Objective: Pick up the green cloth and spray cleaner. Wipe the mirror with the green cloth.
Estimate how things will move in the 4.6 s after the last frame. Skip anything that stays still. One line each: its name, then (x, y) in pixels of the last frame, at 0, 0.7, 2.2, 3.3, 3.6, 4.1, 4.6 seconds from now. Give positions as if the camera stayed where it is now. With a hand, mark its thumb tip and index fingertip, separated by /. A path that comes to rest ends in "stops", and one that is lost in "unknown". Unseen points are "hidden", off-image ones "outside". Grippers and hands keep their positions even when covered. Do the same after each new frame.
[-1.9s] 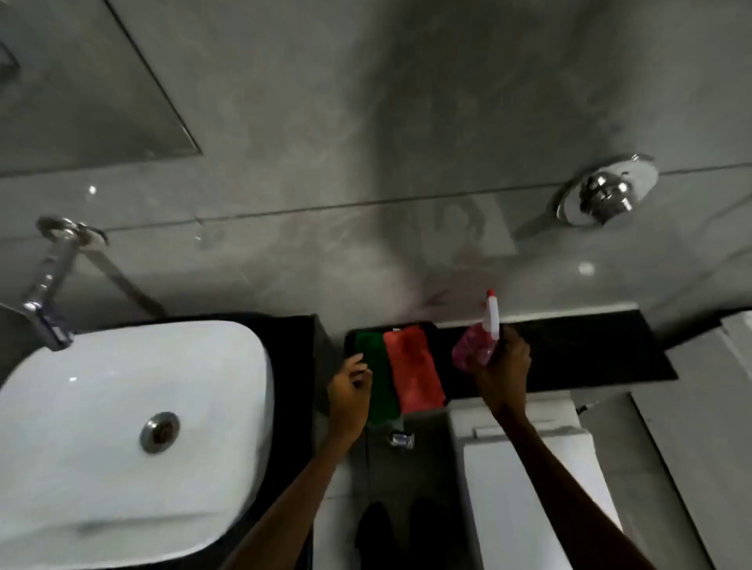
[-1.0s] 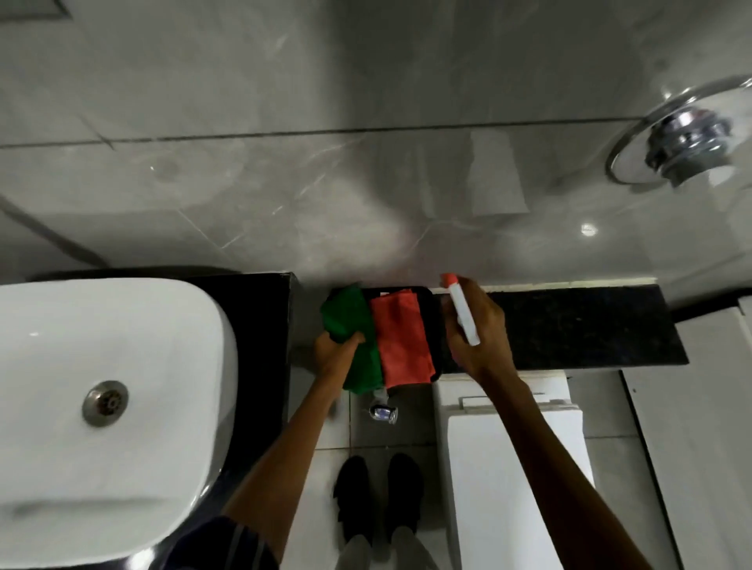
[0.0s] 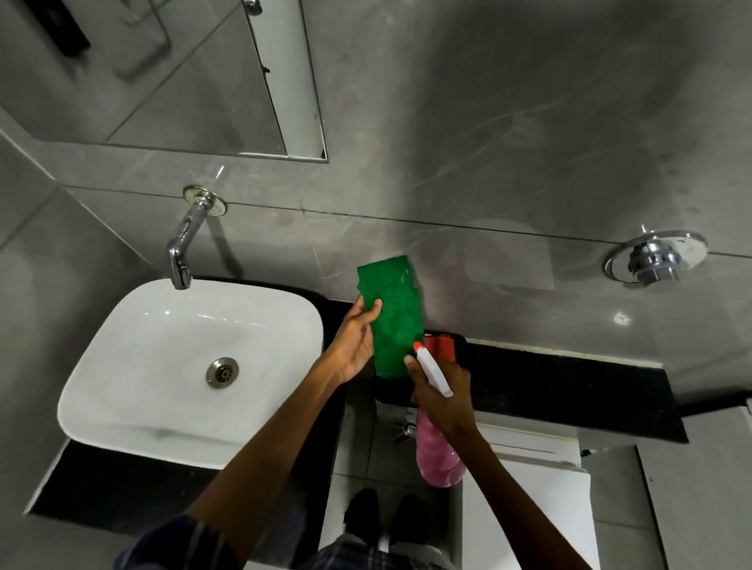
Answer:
green cloth: (391, 314) (399, 322) (253, 181) outside outside outside outside
pink spray bottle: (437, 425) (454, 423) (495, 333) stops
left hand: (379, 306)/(382, 291) (387, 316)/(392, 302) (205, 155)/(207, 123) outside outside outside outside
right hand: (410, 363)/(417, 377) (416, 372)/(420, 377) (240, 138)/(237, 144) outside outside outside outside

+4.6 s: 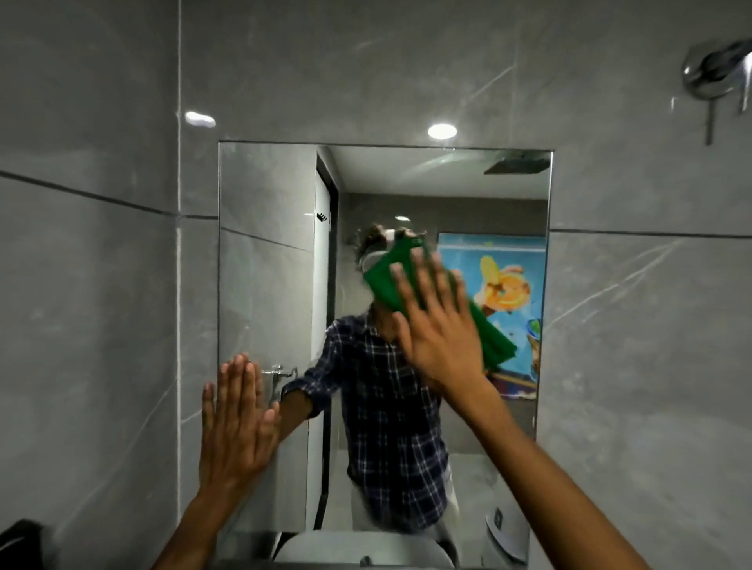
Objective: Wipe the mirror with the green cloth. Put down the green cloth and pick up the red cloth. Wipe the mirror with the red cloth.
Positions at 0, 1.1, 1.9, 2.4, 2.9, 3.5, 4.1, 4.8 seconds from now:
green cloth: (438, 306) (424, 273) outside outside outside outside stops
red cloth: outside outside outside outside outside outside outside (462, 409)
left hand: (264, 408)/(245, 364) (262, 407)/(243, 363) (261, 460)/(234, 416) unknown
right hand: (396, 311)/(405, 262) (383, 265)/(409, 216) (395, 557)/(364, 529) outside outside outside outside (468, 392)/(487, 373)

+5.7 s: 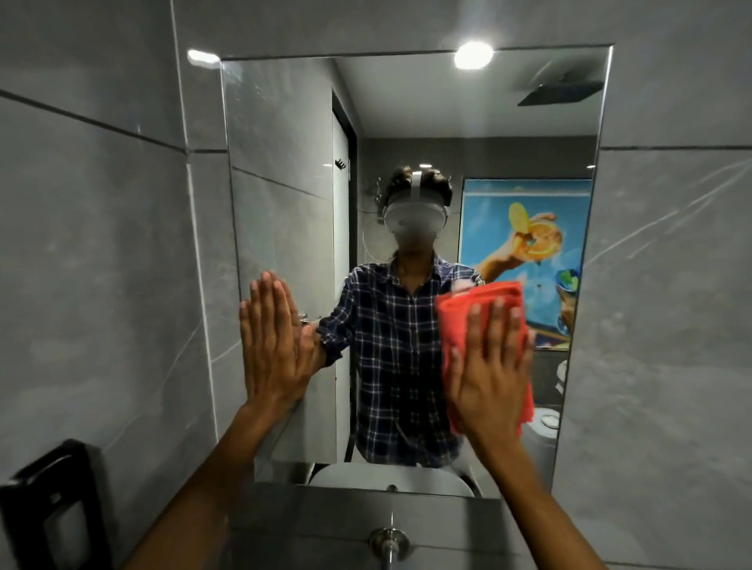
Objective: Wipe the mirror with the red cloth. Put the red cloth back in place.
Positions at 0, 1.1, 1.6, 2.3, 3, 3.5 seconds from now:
red cloth: (484, 355) (391, 111) (322, 217) (415, 333) outside outside
left hand: (300, 323)/(271, 283) (302, 323)/(274, 283) (305, 323)/(276, 280) (301, 320)/(271, 279) outside outside
right hand: (457, 343)/(486, 303) (356, 79)/(399, 33) (289, 238)/(277, 180) (385, 346)/(390, 295) outside outside

